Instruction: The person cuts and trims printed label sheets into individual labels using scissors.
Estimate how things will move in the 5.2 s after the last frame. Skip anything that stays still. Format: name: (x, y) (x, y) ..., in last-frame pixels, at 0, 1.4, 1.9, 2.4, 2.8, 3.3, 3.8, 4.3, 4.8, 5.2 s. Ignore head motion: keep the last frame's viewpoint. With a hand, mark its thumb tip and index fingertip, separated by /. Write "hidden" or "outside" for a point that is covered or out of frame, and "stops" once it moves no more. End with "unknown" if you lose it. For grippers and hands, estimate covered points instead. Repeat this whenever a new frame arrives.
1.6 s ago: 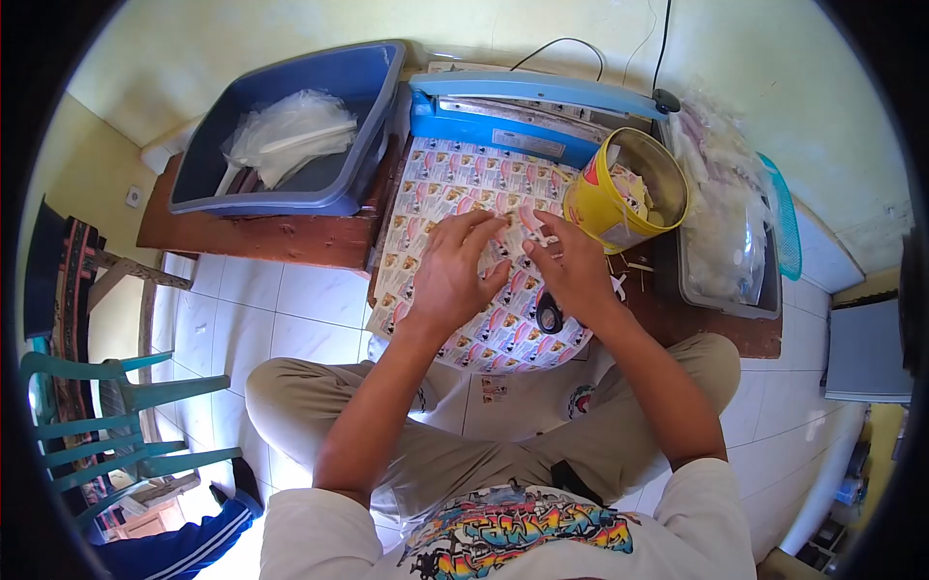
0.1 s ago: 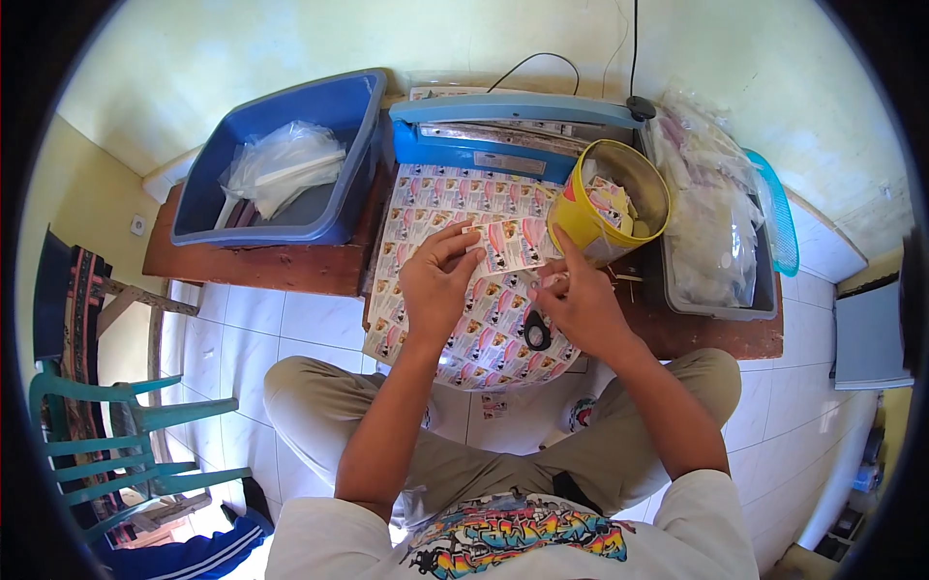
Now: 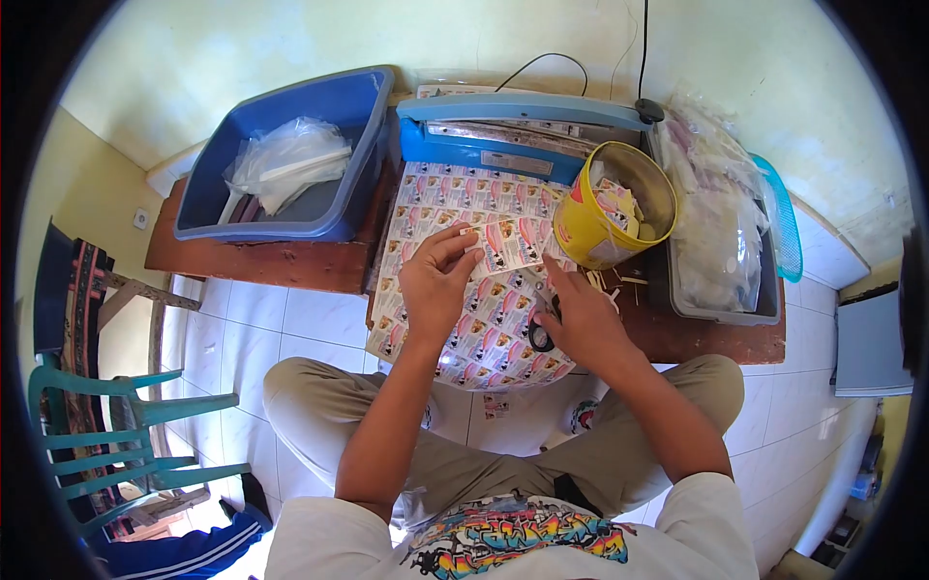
small stack of printed labels: (511, 245) (486, 217) (504, 225) (518, 234) stops
left hand: (480, 253)/(475, 235) (466, 234)/(451, 216) (486, 243)/(470, 217) (499, 254)/(486, 225) stops
right hand: (541, 316)/(552, 253) (531, 367)/(542, 282) (533, 362)/(534, 276) (530, 351)/(540, 269) stops

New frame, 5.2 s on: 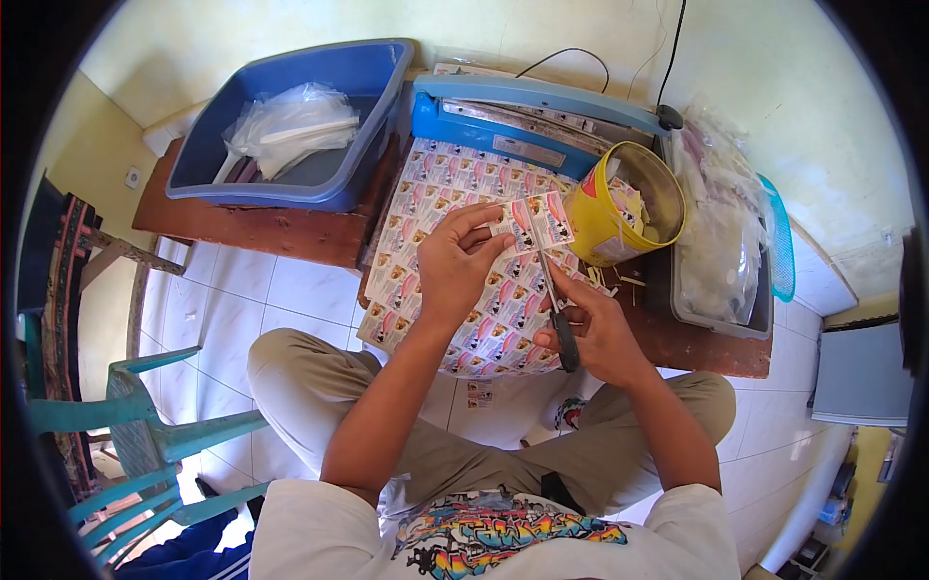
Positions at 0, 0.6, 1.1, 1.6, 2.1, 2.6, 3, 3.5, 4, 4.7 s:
black-handled scissors: (555, 302) (555, 299) (554, 299) (553, 297) (554, 296) (554, 297) (554, 297) (554, 294) (545, 295) (535, 303)
small stack of printed labels: (528, 223) (530, 224) (530, 228) (531, 227) (530, 227) (531, 228) (529, 228) (512, 231) (508, 233) (506, 236)
right hand: (531, 343)/(548, 261) (532, 341)/(546, 259) (533, 337)/(547, 261) (533, 337)/(546, 260) (533, 337)/(547, 261) (533, 340)/(546, 264) (532, 339)/(547, 262) (535, 334)/(544, 260) (527, 335)/(541, 260) (539, 326)/(534, 271)

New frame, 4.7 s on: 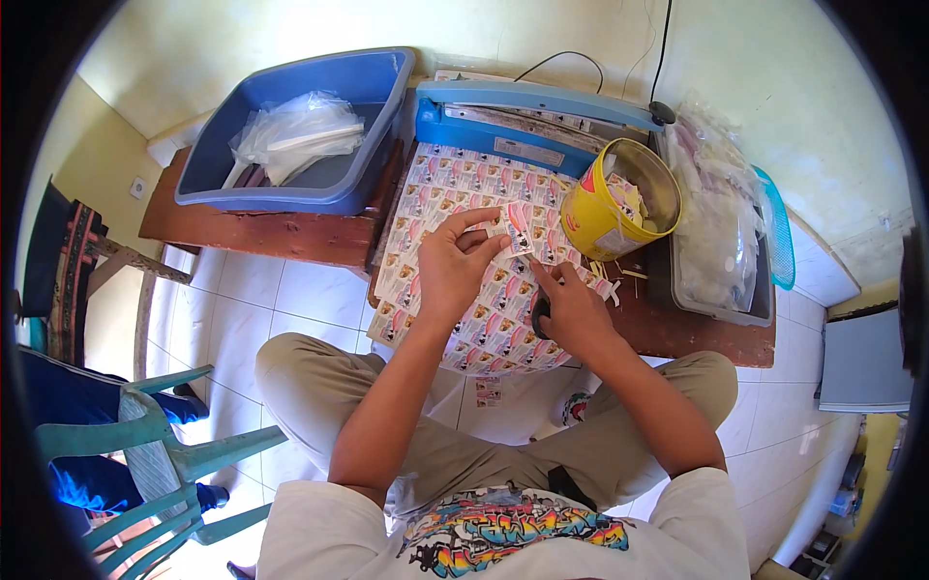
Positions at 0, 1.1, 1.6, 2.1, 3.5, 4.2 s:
black-handled scissors: (541, 297) (552, 303) (552, 303) (552, 303) (563, 270) (561, 296)
small stack of printed labels: (511, 232) (536, 248) (556, 223) (553, 210) (514, 212) (506, 214)
left hand: (507, 242)/(495, 214) (509, 247)/(525, 242) (538, 235)/(544, 222) (557, 219)/(558, 207) (523, 220)/(520, 211) (520, 223)/(514, 211)
right hand: (546, 320)/(540, 267) (551, 258)/(551, 235) (577, 226)/(583, 222) (582, 219)/(590, 215) (552, 311)/(567, 247) (539, 349)/(553, 263)

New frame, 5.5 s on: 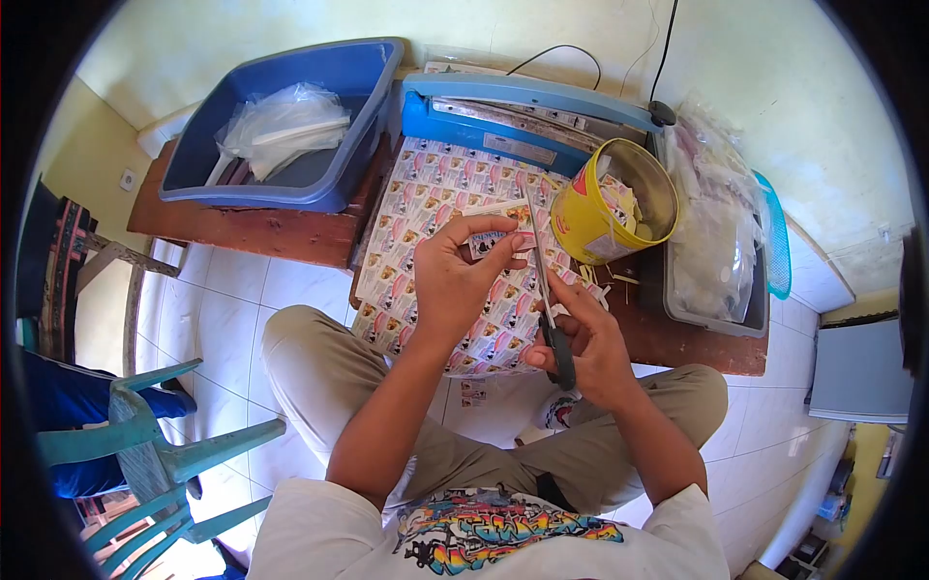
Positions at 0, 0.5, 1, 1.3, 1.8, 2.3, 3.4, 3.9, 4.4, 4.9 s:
black-handled scissors: (547, 309) (548, 309) (548, 308) (547, 309) (549, 311) (548, 311) (541, 285) (531, 286) (529, 302) (541, 308)
small stack of printed labels: (501, 231) (501, 232) (501, 232) (502, 234) (503, 234) (501, 233) (497, 219) (504, 219) (508, 224) (524, 234)
left hand: (517, 240)/(512, 224) (516, 239)/(512, 225) (517, 240)/(513, 227) (519, 242)/(515, 227) (521, 242)/(517, 227) (520, 242)/(516, 226) (502, 236)/(497, 209) (501, 241)/(505, 223) (507, 244)/(513, 226) (524, 261)/(529, 251)
right hand: (521, 359)/(544, 270) (521, 358)/(545, 268) (520, 357)/(544, 269) (521, 358)/(546, 269) (521, 359)/(546, 270) (521, 358)/(546, 269) (528, 320)/(545, 258) (541, 309)/(534, 263) (535, 308)/(537, 262) (549, 262)/(549, 244)

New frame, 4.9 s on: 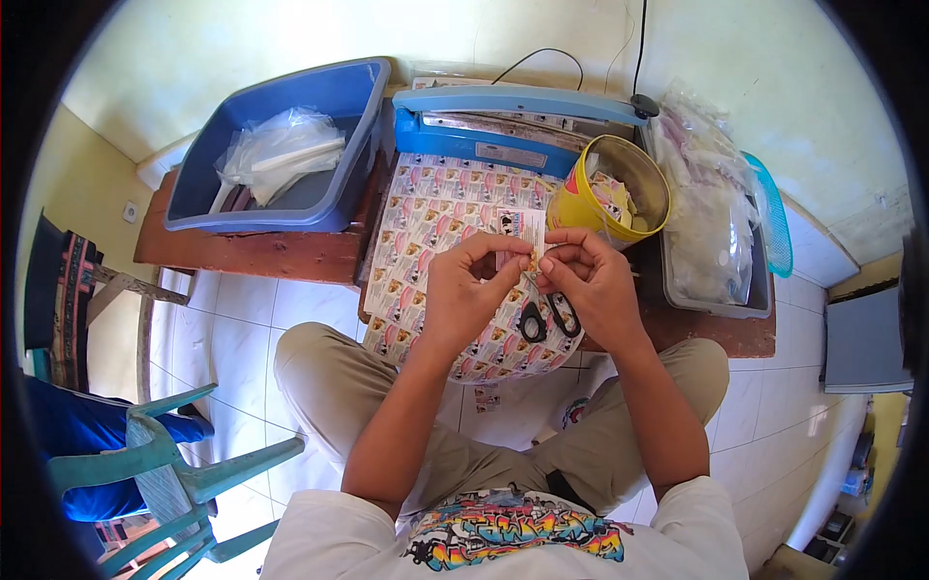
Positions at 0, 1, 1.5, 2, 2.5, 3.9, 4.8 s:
small stack of printed labels: (520, 236) (500, 227) (493, 223) (483, 215) (496, 214) stops
left hand: (521, 263)/(525, 252) (511, 250)/(508, 238) (502, 248)/(503, 237) (495, 235)/(493, 225) (508, 235)/(506, 225) stops
right hand: (545, 261)/(544, 244) (537, 325)/(534, 276) (547, 310)/(545, 258) (520, 343)/(536, 257) (520, 356)/(533, 260) stops

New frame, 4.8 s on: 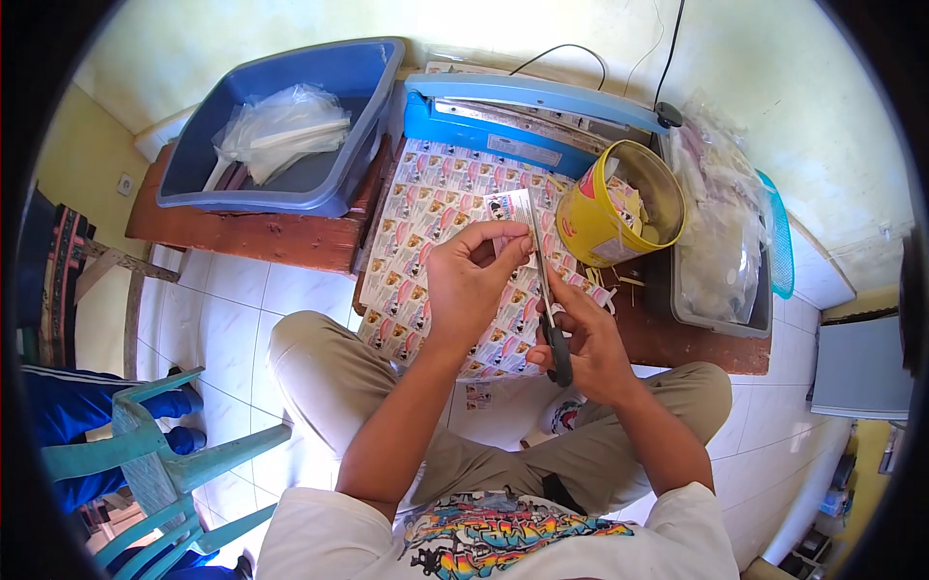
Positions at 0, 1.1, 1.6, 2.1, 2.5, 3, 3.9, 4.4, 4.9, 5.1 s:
small stack of printed labels: (509, 219) (507, 218) (503, 219) (500, 220) (506, 229) (511, 235) (540, 259) (542, 249) (533, 245) (529, 245)
left hand: (524, 243)/(522, 228) (520, 238)/(517, 222) (519, 237)/(515, 221) (515, 233)/(510, 215) (516, 238)/(508, 210) (521, 252)/(529, 242) (537, 277)/(548, 268) (541, 261)/(544, 246) (538, 259)/(538, 243) (535, 255)/(535, 239)
right hand: (523, 361)/(544, 264) (523, 362)/(544, 264) (521, 361)/(543, 264) (528, 351)/(553, 259) (537, 337)/(550, 269) (553, 320)/(548, 273) (568, 269)/(565, 254) (567, 263)/(569, 253) (562, 276)/(567, 256) (548, 320)/(560, 272)

